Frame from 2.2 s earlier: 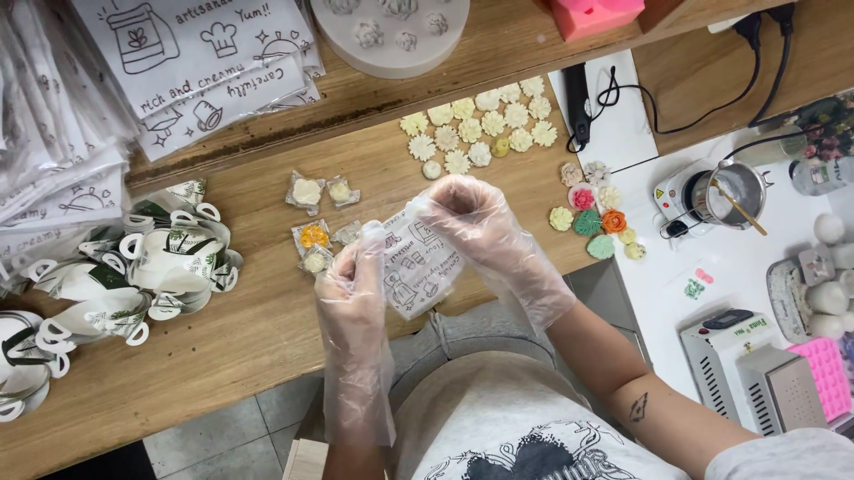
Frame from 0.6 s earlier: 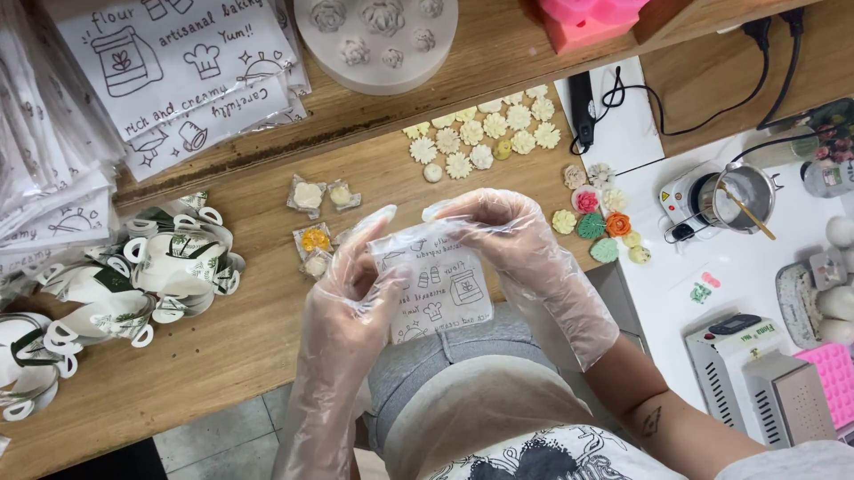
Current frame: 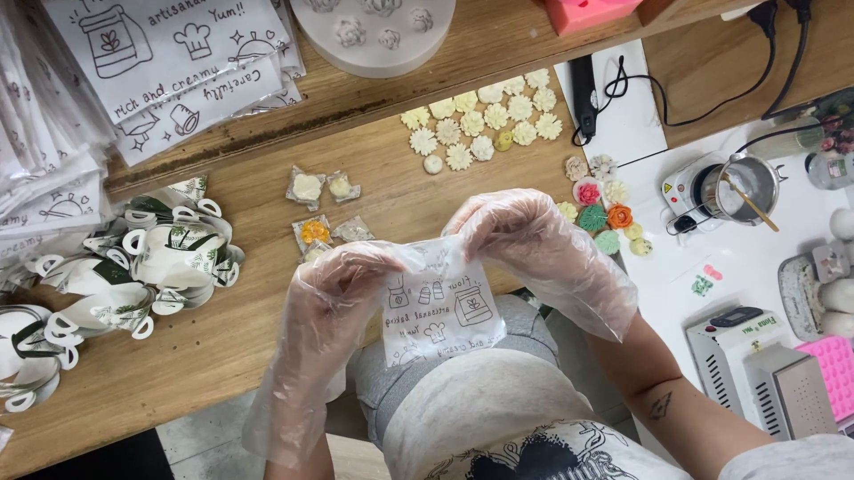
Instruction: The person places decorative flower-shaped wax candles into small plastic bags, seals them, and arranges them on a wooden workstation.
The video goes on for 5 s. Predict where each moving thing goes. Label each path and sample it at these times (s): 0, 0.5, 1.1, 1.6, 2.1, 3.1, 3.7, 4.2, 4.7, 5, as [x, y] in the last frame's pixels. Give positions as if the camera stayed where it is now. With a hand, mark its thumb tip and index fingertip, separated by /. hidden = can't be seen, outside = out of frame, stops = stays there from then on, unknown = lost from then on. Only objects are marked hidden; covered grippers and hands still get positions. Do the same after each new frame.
white plastic bag with baking doodles: [438, 304] [451, 319] [442, 311] [438, 304] [456, 296] [456, 302] [449, 322] [411, 283] [412, 262] [318, 141]
left hand: [394, 281]/[398, 268] [405, 313]/[417, 302] [402, 297]/[406, 284] [397, 291]/[399, 279] [430, 330]/[392, 219] [373, 295]/[383, 248] [388, 291]/[415, 284] [396, 315]/[395, 291] [398, 321]/[403, 322] [332, 300]/[249, 275]
right hand: [466, 261]/[461, 259] [464, 282]/[469, 263] [455, 280]/[439, 265] [478, 270]/[451, 246] [482, 237]/[456, 212] [479, 254]/[484, 245] [481, 280]/[477, 270] [468, 284]/[479, 271] [485, 260]/[481, 237] [368, 56]/[347, 52]

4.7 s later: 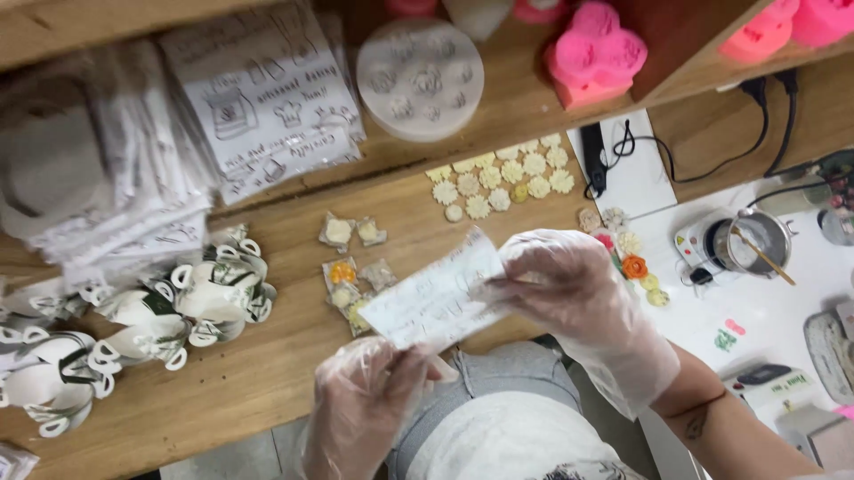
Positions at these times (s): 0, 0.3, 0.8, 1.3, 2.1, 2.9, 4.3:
white plastic bag with baking doodles: [438, 296] [368, 189] [239, 111] [266, 125] [279, 147] stops
small crumpled printed plastic bag: hidden [434, 356] [434, 356] [434, 356] [437, 331] [432, 294] [446, 295]
left hand: [424, 350]/[428, 351] [373, 324]/[314, 296] [415, 169]/[281, 90] [382, 197]/[320, 109] [420, 355]/[377, 318] [414, 316]/[413, 300] [434, 298]/[434, 277]
right hand: [504, 295]/[501, 274] [419, 126]/[398, 121] [244, 77]/outside [261, 60]/[269, 15] [452, 344]/[432, 314] [432, 321]/[421, 260] [432, 344]/[425, 267]

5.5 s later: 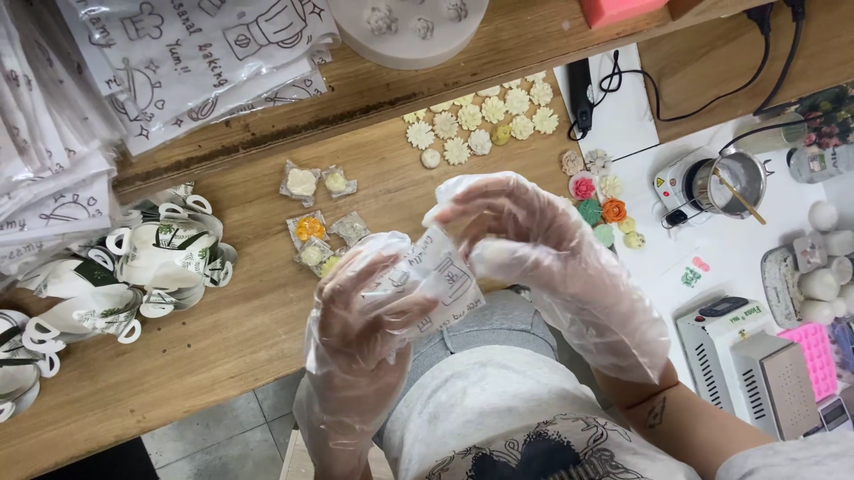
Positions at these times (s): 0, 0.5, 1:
small crumpled printed plastic bag: [430, 277] [403, 270] [410, 260]
left hand: [444, 310]/[437, 293] [396, 334]/[354, 214] [401, 267]/[381, 234]
right hand: [488, 268]/[459, 201] [450, 256]/[449, 239] [468, 223]/[468, 206]

